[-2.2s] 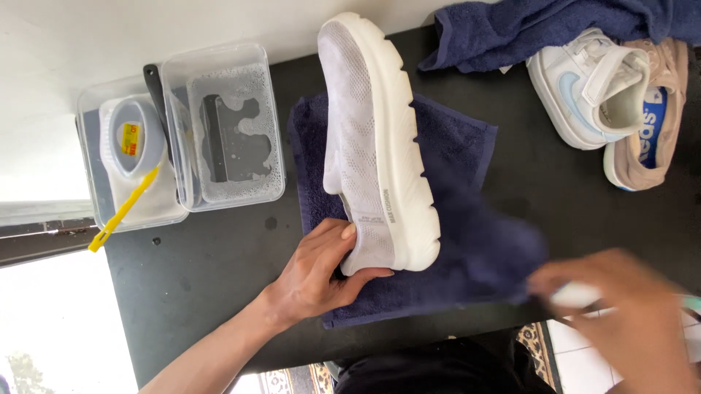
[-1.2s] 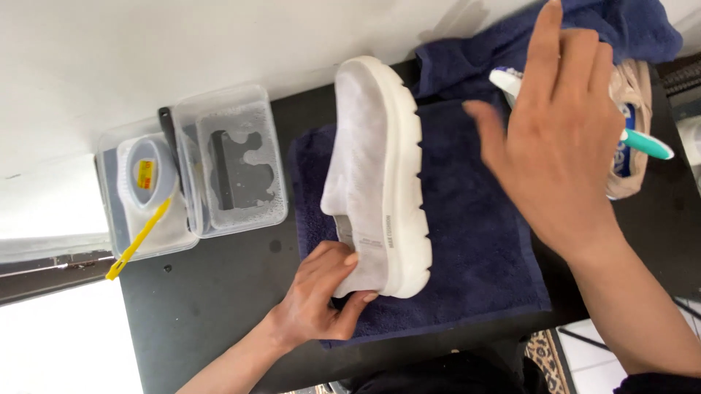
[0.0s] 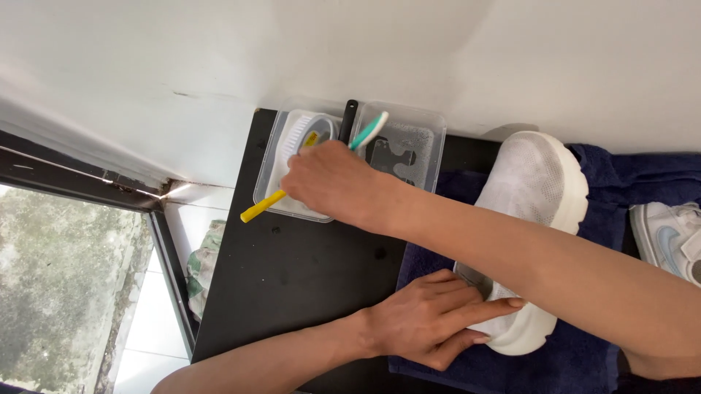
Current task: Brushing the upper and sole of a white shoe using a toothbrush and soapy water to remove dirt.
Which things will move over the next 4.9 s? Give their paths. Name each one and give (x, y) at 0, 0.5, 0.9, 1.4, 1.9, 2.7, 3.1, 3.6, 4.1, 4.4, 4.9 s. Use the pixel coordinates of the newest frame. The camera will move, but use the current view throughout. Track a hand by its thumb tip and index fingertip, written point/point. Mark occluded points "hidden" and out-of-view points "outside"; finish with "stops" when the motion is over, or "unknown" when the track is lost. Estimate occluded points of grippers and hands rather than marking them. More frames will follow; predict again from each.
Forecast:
white slip-on mesh shoe: (528, 219) (531, 224) (533, 218) (536, 222) (534, 286) (532, 260) (525, 242) (514, 236) (515, 243) (547, 267) (524, 268)
teal and white toothbrush: (350, 148) (346, 149) (384, 151) (429, 161) (477, 191) (553, 183) (632, 227) (600, 223) (601, 221) (672, 239) (662, 217)
left hand: (487, 335)/(513, 303) (489, 339)/(515, 308) (490, 339)/(517, 305) (491, 340)/(518, 305) (497, 342)/(519, 302) (517, 353)/(523, 300) (533, 387)/(504, 260) (513, 342)/(505, 276) (495, 337)/(483, 285) (484, 314)/(476, 255) (495, 359)/(455, 257)
right hand: (316, 180)/(317, 198) (333, 179)/(324, 206) (349, 165)/(349, 193) (410, 159)/(401, 184) (474, 199)/(463, 222) (563, 189)/(545, 181) (636, 235)/(618, 209) (605, 222)/(584, 213) (609, 226)/(600, 208) (681, 248)/(663, 225) (674, 232)/(660, 211)

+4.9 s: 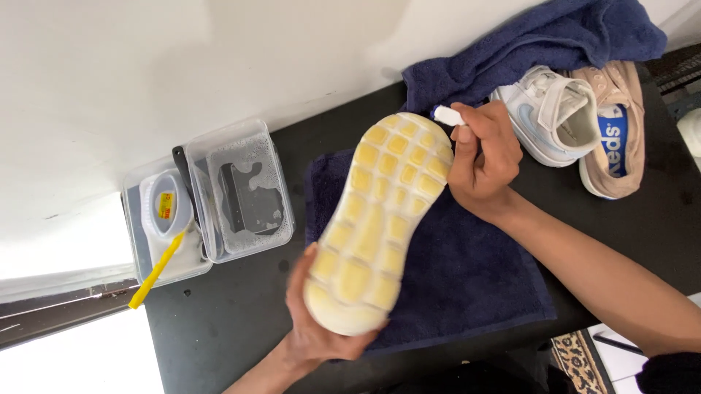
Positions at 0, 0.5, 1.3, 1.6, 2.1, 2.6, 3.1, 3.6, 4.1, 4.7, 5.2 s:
white slip-on mesh shoe: (376, 224) (369, 230) (378, 272) (378, 259) (363, 245) (382, 242) (379, 228) (374, 224) (370, 224) (359, 216) (361, 219)
teal and white toothbrush: (456, 118) (496, 129) (524, 78) (474, 140) (432, 145) (474, 163) (444, 191) (451, 207) (430, 205) (434, 196) (414, 195)
left hand: (380, 323)/(302, 251) (301, 301)/(290, 229) (407, 182)/(403, 203) (393, 152)/(374, 162) (351, 207)/(354, 182) (391, 208)/(374, 222) (386, 256)/(352, 195) (357, 204)/(348, 197) (381, 279)/(351, 180) (347, 252)/(331, 173) (348, 242)/(330, 184)
right hand: (467, 128)/(456, 111) (504, 140)/(499, 119) (534, 88)/(519, 100) (485, 151)/(468, 147) (439, 154)/(431, 140) (453, 180)/(441, 191) (435, 206)/(425, 198) (456, 211)/(444, 197) (434, 210)/(427, 203) (382, 261)/(399, 258) (378, 253)/(401, 258)

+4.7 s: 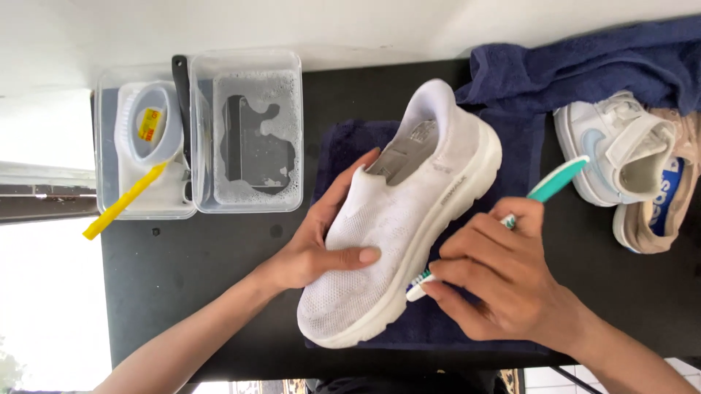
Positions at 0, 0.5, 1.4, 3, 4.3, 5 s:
white slip-on mesh shoe: (400, 217) (401, 220) (420, 220) (406, 199) (409, 194) (408, 183)
teal and white toothbrush: (506, 223) (476, 212) (493, 234) (477, 289) (470, 311) (538, 260)
left hand: (378, 256)/(376, 154) (377, 241)/(374, 168) (377, 305)/(394, 312) (371, 297)/(393, 297) (371, 304)/(387, 302) (370, 291)/(400, 274)
right hand: (421, 280)/(437, 279) (415, 267)/(436, 278) (424, 276)/(452, 297) (386, 342)/(407, 350) (375, 354)/(393, 356) (432, 299)/(455, 315)

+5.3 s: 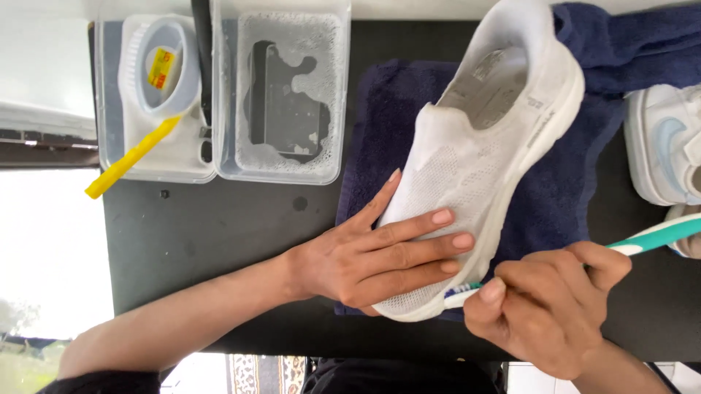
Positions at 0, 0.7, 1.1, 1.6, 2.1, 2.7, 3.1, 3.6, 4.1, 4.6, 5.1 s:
white slip-on mesh shoe: (480, 159) (485, 161) (485, 159) (485, 159) (487, 161) (491, 162) (492, 160) (489, 161) (519, 188) (516, 186) (506, 189)
teal and white toothbrush: (608, 251) (562, 268) (597, 262) (572, 276) (560, 265) (557, 271) (587, 252) (600, 245) (611, 265) (577, 272) (583, 267)
left hand: (433, 273)/(459, 258) (436, 275)/(461, 264) (438, 273)/(459, 269) (434, 280)/(458, 273) (428, 286)/(458, 274) (430, 287)/(462, 274) (430, 288)/(463, 274) (437, 282)/(463, 272) (438, 340)/(479, 294) (439, 339)/(468, 297) (415, 377)/(419, 368)
right hand: (483, 292)/(485, 300) (455, 317)/(463, 321) (469, 310)/(474, 318) (457, 316)/(482, 333) (458, 311)/(469, 320) (457, 313)/(474, 330) (475, 299)/(489, 318) (492, 285)/(499, 306) (651, 238)/(625, 259) (610, 233)/(601, 276) (616, 232)/(602, 264)

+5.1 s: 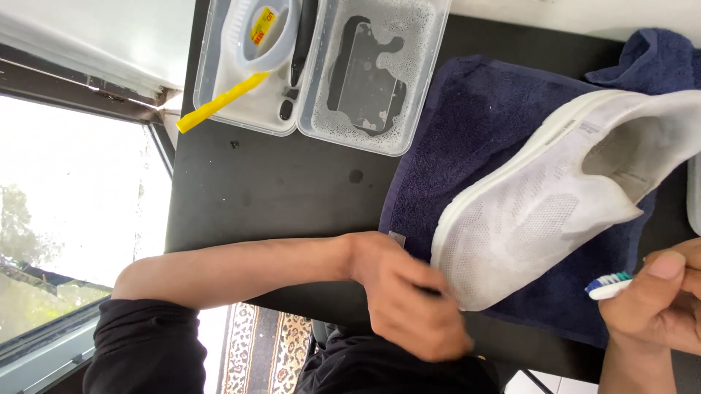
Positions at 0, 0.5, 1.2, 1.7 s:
teal and white toothbrush: (627, 285) (618, 285) (610, 281) (610, 281)
left hand: (458, 343)/(461, 337) (432, 195)/(420, 213) (435, 190)/(412, 235) (438, 195)/(419, 239)
right hand: (669, 253)/(646, 286) (662, 254)/(653, 295) (648, 249)/(647, 288) (648, 251)/(647, 289)

